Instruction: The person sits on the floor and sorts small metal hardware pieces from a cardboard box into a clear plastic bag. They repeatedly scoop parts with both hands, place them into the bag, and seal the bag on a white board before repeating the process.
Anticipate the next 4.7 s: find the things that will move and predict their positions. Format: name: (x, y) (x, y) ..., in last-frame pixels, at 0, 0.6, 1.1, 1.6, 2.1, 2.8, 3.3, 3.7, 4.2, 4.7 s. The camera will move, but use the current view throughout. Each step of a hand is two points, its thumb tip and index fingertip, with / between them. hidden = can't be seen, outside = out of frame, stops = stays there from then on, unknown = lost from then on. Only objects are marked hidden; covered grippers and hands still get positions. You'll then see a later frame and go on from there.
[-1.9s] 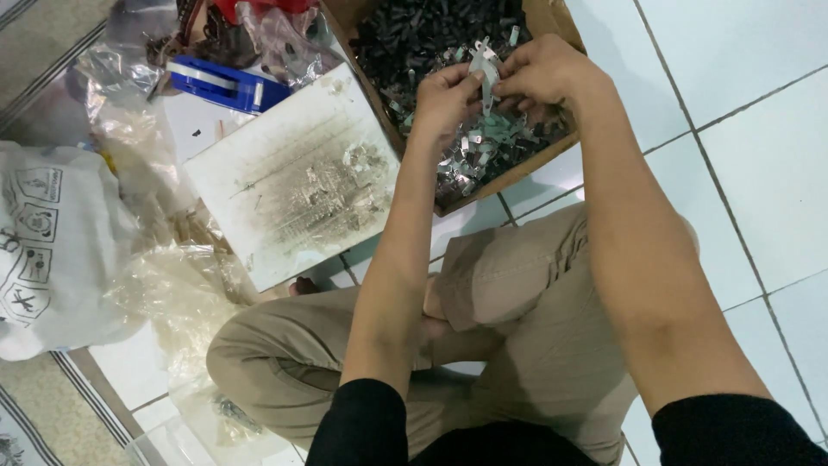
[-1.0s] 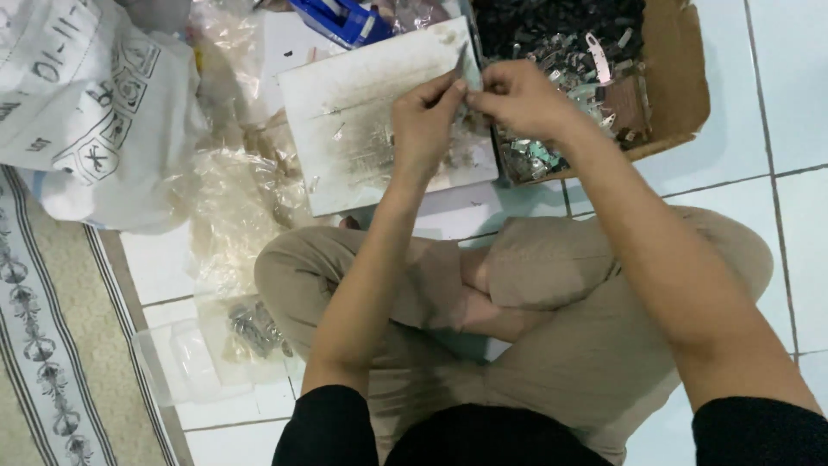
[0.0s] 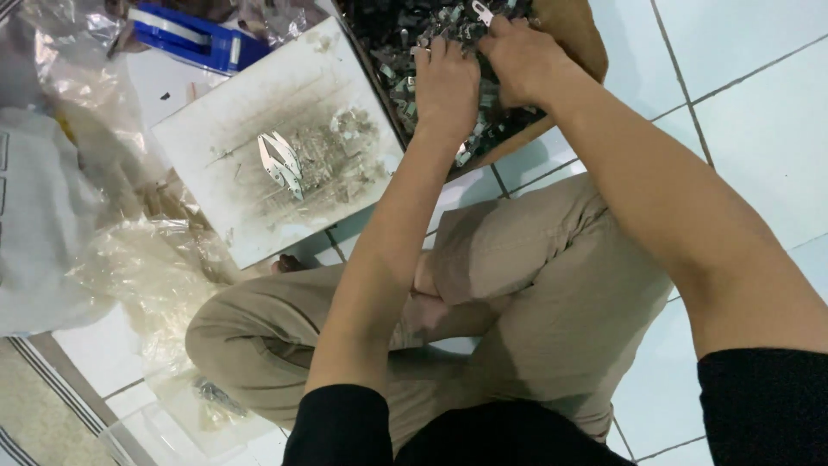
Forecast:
second bunch of flat metal blades: hidden hidden (499, 72) (491, 69) (486, 64) (318, 114) (296, 142) stops
left hand: (462, 91)/(466, 76) (469, 90)/(474, 71) (486, 89)/(496, 79) (476, 87)/(484, 77) (458, 77)/(460, 61) (262, 167)/(258, 157) (241, 164)/(262, 170) (369, 117)/(370, 108) (477, 91)/(496, 76) (489, 77)/(497, 74)
right hand: (509, 90)/(484, 48) (512, 72)/(490, 59) (507, 82)/(512, 68) (514, 86)/(510, 80) (523, 64)/(515, 53) (323, 131)/(321, 118) (290, 150)/(289, 144) (517, 55)/(535, 33) (527, 107)/(519, 69) (510, 88)/(511, 77)

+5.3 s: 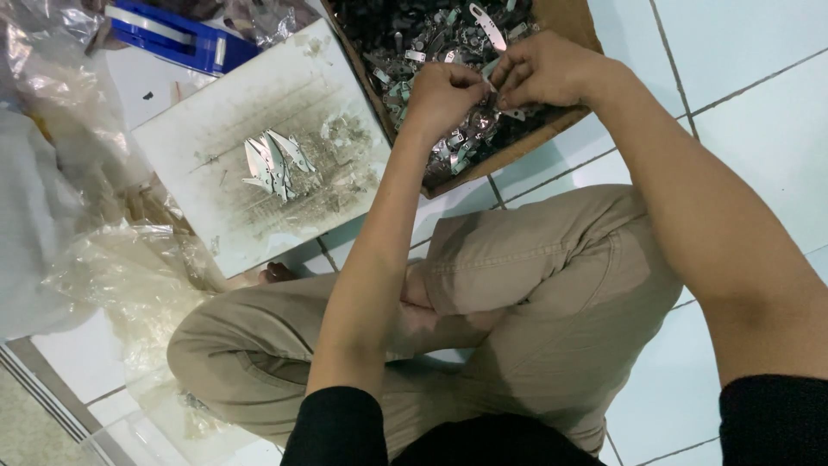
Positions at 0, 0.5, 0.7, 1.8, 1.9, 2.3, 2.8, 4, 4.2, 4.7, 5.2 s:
third bunch of flat metal blades: (488, 83) (461, 59) (461, 61) (465, 69) (465, 70) (475, 19) hidden hidden hidden (479, 75) (472, 71)
left hand: (485, 86)/(489, 86) (462, 56)/(469, 57) (393, 4)/(411, 9) (448, 112)/(462, 103) (478, 84)/(480, 77) (494, 39)/(514, 32) (458, 115)/(466, 93) (453, 99)/(466, 103) (463, 89)/(468, 86) (497, 31)/(495, 35) (478, 73)/(475, 90)
right hand: (500, 109)/(495, 88) (495, 67)/(498, 32) (505, 71)/(500, 42) (500, 54)/(505, 52) (497, 40)/(501, 35) outside/(599, 7) (536, 85)/(522, 76) (517, 78)/(501, 79) (520, 67)/(508, 73) (497, 58)/(488, 52) (524, 91)/(506, 72)

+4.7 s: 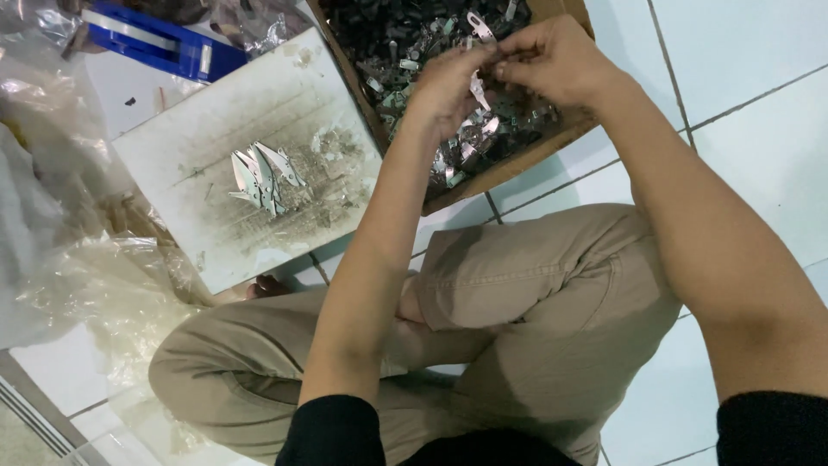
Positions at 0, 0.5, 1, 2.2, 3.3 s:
third bunch of flat metal blades: (477, 88) (470, 82) hidden hidden (321, 93)
left hand: (497, 45)/(494, 47) (476, 85)/(473, 101) (455, 105)/(475, 103) (453, 73)/(456, 55) (318, 117)/(327, 97)
right hand: (496, 72)/(487, 65) (521, 102)/(504, 83) (517, 100)/(508, 85) (531, 109)/(516, 101) (339, 108)/(337, 100)

